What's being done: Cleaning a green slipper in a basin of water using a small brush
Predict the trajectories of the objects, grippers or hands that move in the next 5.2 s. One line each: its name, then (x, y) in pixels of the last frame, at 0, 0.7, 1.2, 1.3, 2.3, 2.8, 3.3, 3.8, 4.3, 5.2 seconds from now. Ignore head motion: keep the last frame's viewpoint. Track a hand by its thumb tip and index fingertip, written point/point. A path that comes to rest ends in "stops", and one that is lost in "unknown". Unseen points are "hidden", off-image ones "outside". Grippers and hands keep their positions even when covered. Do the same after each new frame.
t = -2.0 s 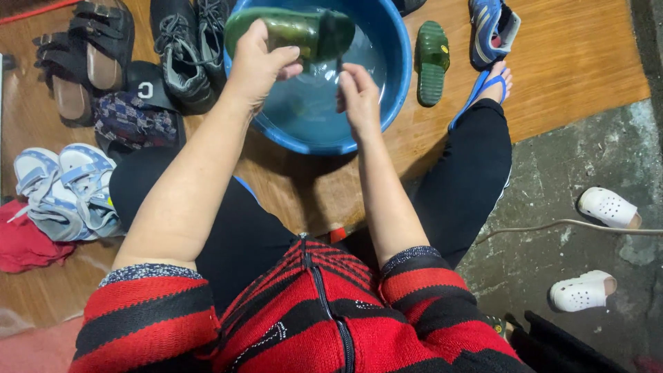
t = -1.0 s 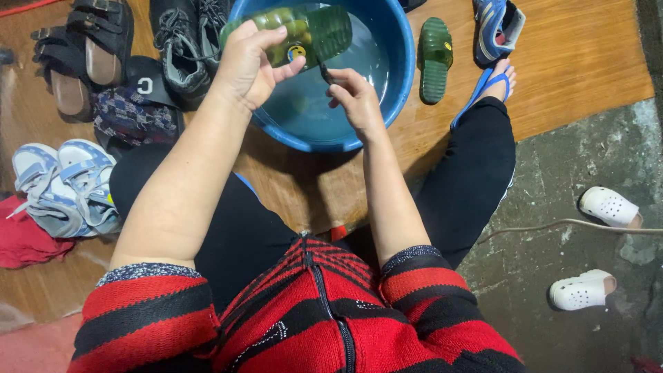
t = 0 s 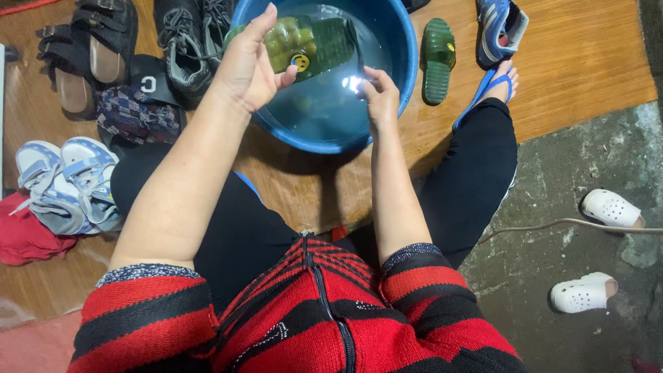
green slipper with smiley badge: (297, 45) (293, 39) (289, 41) (285, 37) (274, 39) (281, 43) (283, 43) (276, 39) (283, 43) (287, 48)
small black brush: (359, 60) (343, 68) (352, 59) (331, 72) (341, 67) (320, 75) (320, 72) (345, 66) (338, 75) (332, 75)
left hand: (272, 10)/(279, 5) outside outside/(267, 2) outside outside/(256, 3) outside/(261, 2) outside/(266, 4) outside outside/(253, 1) outside/(263, 7)
right hand: (358, 82)/(361, 69) (348, 83)/(347, 69) (356, 85)/(354, 69) (334, 90)/(333, 77) (347, 86)/(344, 71) (328, 89)/(325, 76) (331, 87)/(327, 75) (358, 89)/(352, 74) (344, 89)/(341, 76) (338, 90)/(335, 76)

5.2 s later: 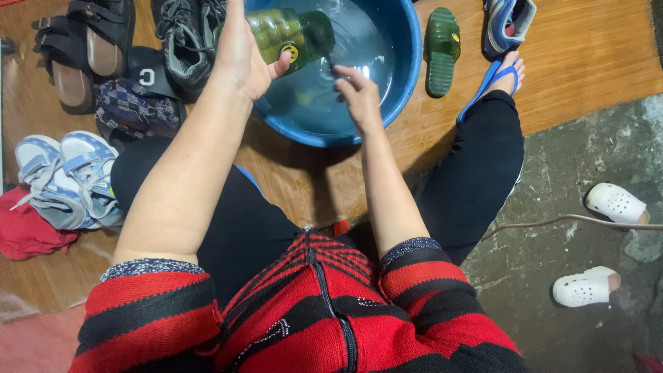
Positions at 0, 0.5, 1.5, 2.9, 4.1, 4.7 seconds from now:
green slipper with smiley badge: (284, 38) (285, 37) (283, 37) (280, 36) (282, 14) (278, 14)
small black brush: (331, 66) (317, 74) (347, 62) (341, 44) (319, 43) (340, 37)
left hand: outside outside outside outside (311, 49)/(303, 34) (307, 60)/(291, 51)
right hand: (338, 82)/(335, 68) (324, 87)/(320, 74) (354, 85)/(351, 71) (347, 68)/(345, 54) (333, 69)/(325, 54) (354, 65)/(348, 51)

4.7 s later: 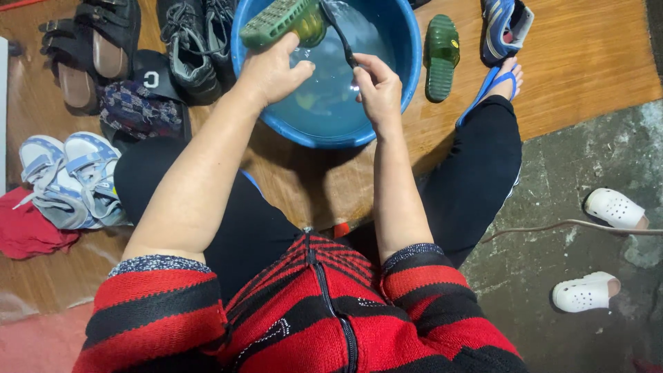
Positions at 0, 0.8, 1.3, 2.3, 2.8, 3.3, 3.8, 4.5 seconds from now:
green slipper with smiley badge: (284, 21) (284, 20) (293, 24) (291, 37) (284, 29) (280, 24) (282, 26) (286, 19)
small black brush: (344, 44) (343, 47) (346, 43) (332, 47) (305, 61) (314, 59) (318, 61) (326, 65)
left hand: (312, 65)/(295, 56) (310, 56)/(297, 56) (312, 73)/(312, 39) outside/(271, 7) outside outside/(257, 4) outside/(269, 1) outside
right hand: (357, 70)/(352, 57) (358, 73)/(352, 60) (360, 71)/(354, 59) (343, 71)/(340, 58) (321, 83)/(315, 69) (328, 80)/(325, 68) (326, 83)/(323, 72) (329, 86)/(329, 73)

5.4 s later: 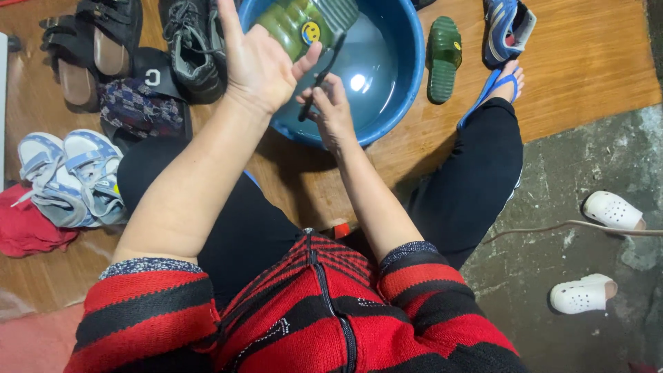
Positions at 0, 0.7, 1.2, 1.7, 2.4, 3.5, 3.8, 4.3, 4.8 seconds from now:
green slipper with smiley badge: (305, 23) (297, 23) (295, 28) (296, 27) (284, 26) (300, 29) (294, 26) (307, 42) (292, 41)
small black brush: (323, 75) (327, 66) (327, 61) (329, 56) (350, 44) (350, 51) (362, 43) (317, 58) (333, 49)
left hand: outside outside outside (277, 9)/outside (316, 79)/(307, 38) (327, 75)/(313, 54) (316, 63)/(319, 29) (298, 12)/(322, 18) outside/(294, 0)
right hand: (315, 86)/(317, 76) (321, 82)/(322, 70) (333, 76)/(329, 58) (334, 76)/(330, 60) (359, 69)/(356, 53) (360, 73)/(355, 59) (368, 64)/(366, 48) (335, 82)/(331, 66) (348, 75)/(344, 62)

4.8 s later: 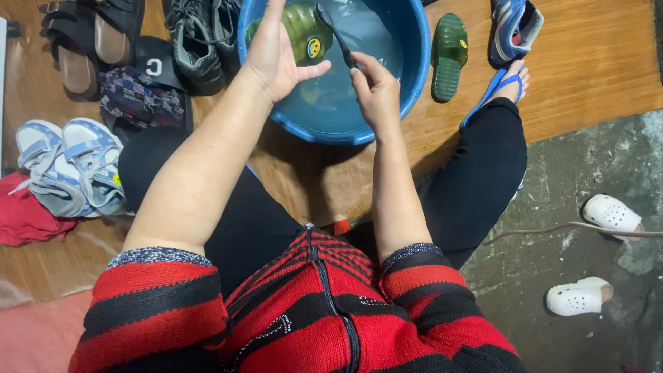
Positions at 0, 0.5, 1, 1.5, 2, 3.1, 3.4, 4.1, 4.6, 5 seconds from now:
green slipper with smiley badge: (300, 33) (301, 28) (279, 14) (275, 19) (276, 17) (288, 18) (287, 18) (307, 39) (303, 35) (310, 43)
small black brush: (341, 42) (323, 70) (315, 63) (327, 60) (306, 70) (318, 63) (321, 54) (339, 37) (341, 42) (347, 39)
left hand: outside outside outside outside outside outside outside outside/(331, 5) outside outside
right hand: (355, 70)/(351, 56) (333, 83)/(326, 67) (326, 85)/(323, 71) (328, 80)/(328, 68) (303, 88)/(301, 78) (318, 81)/(318, 68) (325, 79)/(323, 64) (351, 68)/(345, 44) (352, 72)/(347, 49) (361, 73)/(351, 52)

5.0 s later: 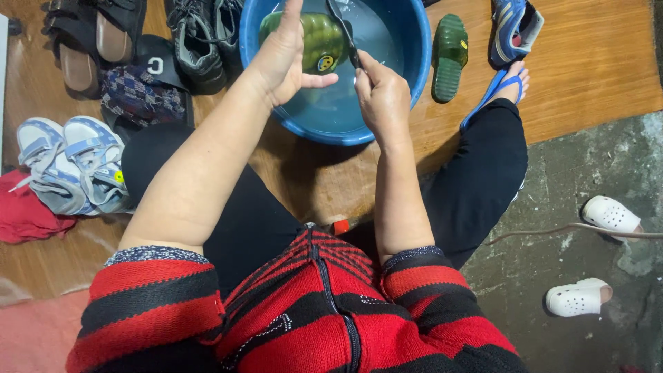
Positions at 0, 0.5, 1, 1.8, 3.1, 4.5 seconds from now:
green slipper with smiley badge: (312, 42) (298, 28) (319, 57) (307, 37) (304, 36) (298, 28)
small black brush: (348, 39) (334, 51) (348, 51) (327, 52) (325, 51) (338, 50)
left hand: outside outside (314, 10)/(333, 22) outside/(333, 7) outside outside
right hand: (362, 73)/(352, 52) (352, 81)/(338, 67) (360, 76)/(351, 73) (347, 85)/(339, 67) (344, 84)/(334, 62) (354, 80)/(344, 69)

